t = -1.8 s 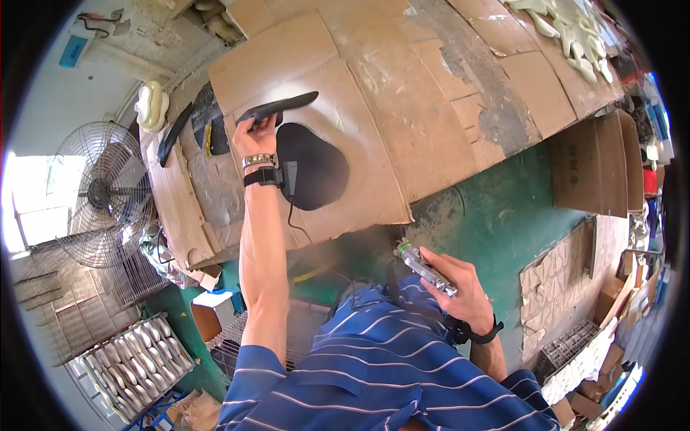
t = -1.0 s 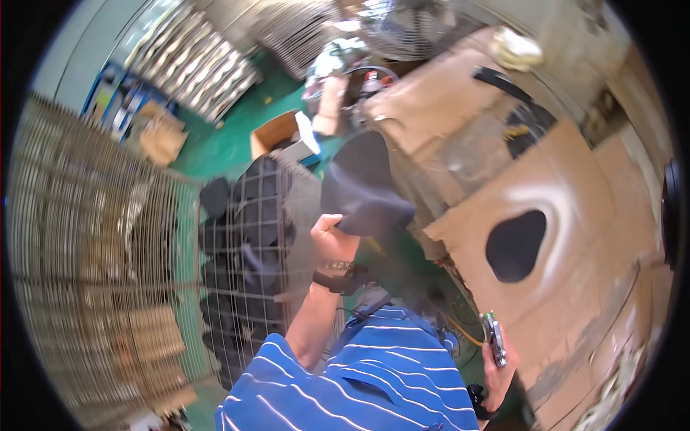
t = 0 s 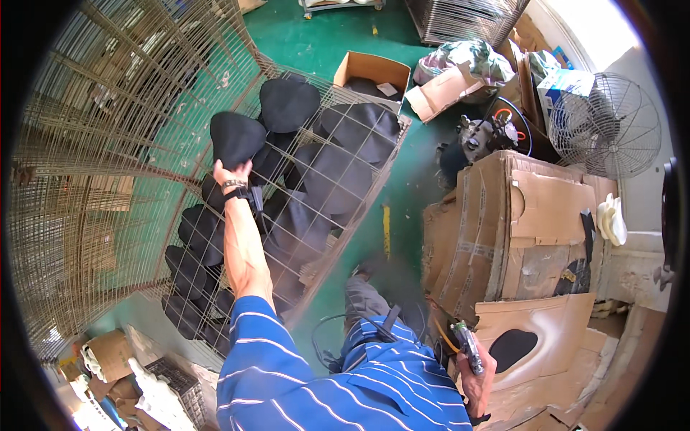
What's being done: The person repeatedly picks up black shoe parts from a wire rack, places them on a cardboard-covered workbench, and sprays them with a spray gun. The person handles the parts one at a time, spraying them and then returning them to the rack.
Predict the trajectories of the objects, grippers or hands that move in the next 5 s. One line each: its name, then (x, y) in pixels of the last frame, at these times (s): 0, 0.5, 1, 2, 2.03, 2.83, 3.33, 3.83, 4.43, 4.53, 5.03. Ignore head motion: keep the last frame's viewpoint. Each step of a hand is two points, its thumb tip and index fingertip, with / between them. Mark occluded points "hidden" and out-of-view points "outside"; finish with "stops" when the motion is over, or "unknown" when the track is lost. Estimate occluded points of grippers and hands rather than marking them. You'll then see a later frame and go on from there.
metal spray gun: (468, 347) (471, 379) outside outside outside outside outside outside outside outside (476, 422)
black saddle-shaped fabric piece: (512, 349) (512, 349) (512, 349) (512, 349) (512, 349) (512, 349) (512, 349) (512, 356) (564, 385) (565, 391) (540, 379)
left hand: (216, 159)/(228, 155) (392, 220)/(391, 211) (387, 274)/(385, 270) (384, 272)/(383, 271) (384, 272)/(383, 270) (448, 307)/(450, 303) (493, 325)/(498, 320) (505, 326)/(506, 322) (569, 350)/(574, 349) (570, 348)/(574, 346) (492, 325)/(504, 320)
right hand: (463, 356)/(472, 336) (463, 384)/(476, 368) outside outside outside outside outside outside outside outside (468, 426)/(483, 417)

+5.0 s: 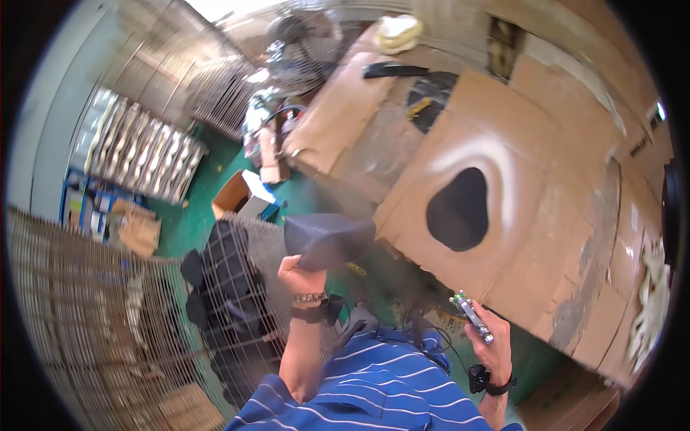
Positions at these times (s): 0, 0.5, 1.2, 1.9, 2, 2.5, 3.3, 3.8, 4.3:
metal spray gun: (472, 317) (388, 317) (309, 313) (378, 326) (412, 341) (459, 371) (482, 353) (484, 363) (494, 383)
black saddle-shaped fabric piece: (328, 239) (198, 333) (198, 346) (201, 344) (201, 344) hidden hidden hidden hidden
left hand: (292, 257)/(303, 241) (218, 343)/(219, 338) (213, 363)/(216, 358) (315, 295)/(317, 286) (330, 300)/(332, 291) (327, 299)/(329, 297) (335, 299)/(336, 296) (388, 244)/(388, 239) (428, 220)/(426, 212)
right hand: (468, 330)/(475, 304) (386, 326)/(384, 304) (310, 323)/(309, 305) (378, 342)/(378, 314) (402, 352)/(414, 326) (450, 375)/(472, 354) (473, 361)/(498, 338) (477, 368)/(500, 348) (482, 388)/(505, 369)

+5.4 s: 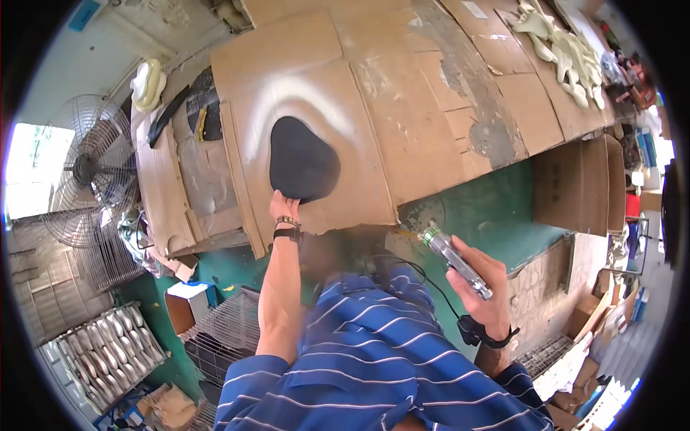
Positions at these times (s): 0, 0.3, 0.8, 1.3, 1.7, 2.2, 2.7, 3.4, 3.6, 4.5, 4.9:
metal spray gun: (456, 263) (445, 274) (430, 259) (428, 257) (416, 253) (404, 255) (365, 314) (360, 323) (358, 323) (378, 290) (381, 286)
black saddle-shaped fabric piece: (303, 161) (308, 156) (302, 150) (250, 108) hidden hidden hidden hidden (214, 316) (232, 291) (245, 261)
left hand: (276, 190)/(283, 185) (274, 188)/(278, 184) (269, 152)/(271, 148) (224, 123)/(219, 130) (207, 209)/(200, 208) (218, 241)/(208, 243) (215, 276)/(203, 280) (207, 312)/(205, 314) (208, 319)/(205, 319) (213, 295)/(220, 293) (227, 272)/(221, 272)
right hand: (448, 278)/(452, 239) (438, 294)/(437, 257) (429, 276)/(433, 236) (428, 271)/(426, 240) (418, 268)/(413, 236) (412, 269)/(402, 239) (370, 323)/(362, 304) (365, 331)/(357, 315) (368, 333)/(357, 313) (391, 305)/(378, 276) (389, 301)/(382, 274)

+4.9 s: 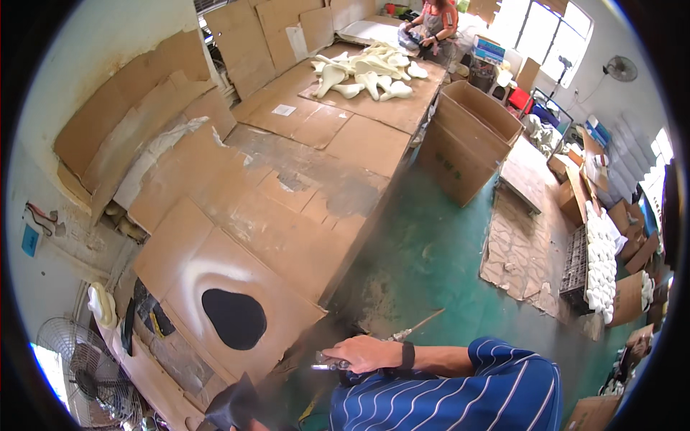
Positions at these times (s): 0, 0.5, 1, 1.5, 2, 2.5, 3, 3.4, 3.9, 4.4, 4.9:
metal spray gun: (331, 363) (330, 367) (332, 368) (329, 363) (328, 363) (330, 365) (326, 368) (324, 379) outside outside (334, 430)
black saddle-shaped fabric piece: (234, 404) (237, 404) (240, 416) (232, 419) (242, 407) (246, 405) outside outside outside outside outside
left hand: (234, 422)/(232, 426) (227, 427)/(232, 427) (235, 426)/(234, 428) (228, 428)/(232, 428) (236, 425)/(237, 428) (236, 430)/outside outside outside outside outside outside
right hand: (347, 369)/(324, 354) (348, 373)/(322, 358) (349, 375)/(323, 360) (347, 371)/(322, 354) (346, 370)/(322, 354) (343, 371)/(323, 357) (340, 371)/(322, 362) (338, 379)/(317, 379) outside outside (343, 427)/(326, 429)

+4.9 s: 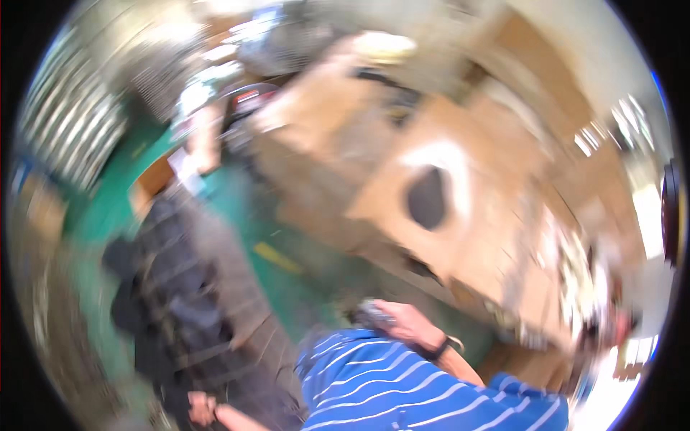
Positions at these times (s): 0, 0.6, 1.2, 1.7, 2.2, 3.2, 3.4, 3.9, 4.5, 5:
metal spray gun: (375, 315) (437, 318) (474, 305) (483, 287) (473, 284) (510, 273) (502, 282) (503, 292) (499, 294) (498, 290)
left hand: (187, 397)/(188, 409) (294, 230)/(286, 215) (389, 256)/(385, 249) (375, 244)/(377, 239) (375, 225)/(378, 220) (382, 235)/(380, 236) (373, 232)/(379, 227) (331, 253)/(338, 247) (332, 257)/(335, 254) (326, 247)/(326, 251)
right hand: (382, 324)/(374, 306) (433, 327)/(440, 310) (471, 314)/(475, 299) (481, 297)/(487, 280) (470, 290)/(476, 280) (505, 278)/(515, 263) (497, 289)/(507, 270) (496, 296)/(507, 281) (492, 296)/(502, 281) (490, 296)/(502, 282)

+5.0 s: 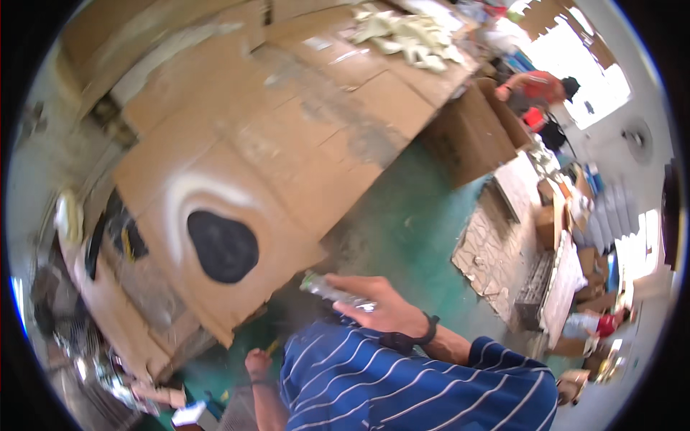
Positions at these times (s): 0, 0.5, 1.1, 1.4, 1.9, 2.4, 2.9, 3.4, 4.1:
metal spray gun: (336, 294) (322, 250) (355, 245) (357, 254) (352, 281) (348, 287) (337, 290) (333, 301) (320, 303)
left hand: (254, 352)/(258, 352) (266, 354)/(268, 351) (273, 358)/(273, 355) (215, 304)/(211, 300) (201, 270)/(193, 269) (198, 254)/(196, 254) (190, 274)/(192, 270) (197, 295)/(202, 294) (220, 325)/(227, 325)
right hand: (339, 310)/(327, 282) (327, 262)/(310, 236) (361, 258)/(343, 232) (362, 269)/(346, 240) (358, 298)/(347, 263) (357, 297)/(346, 271) (352, 304)/(338, 276) (348, 316)/(329, 287) (334, 318)/(316, 291)

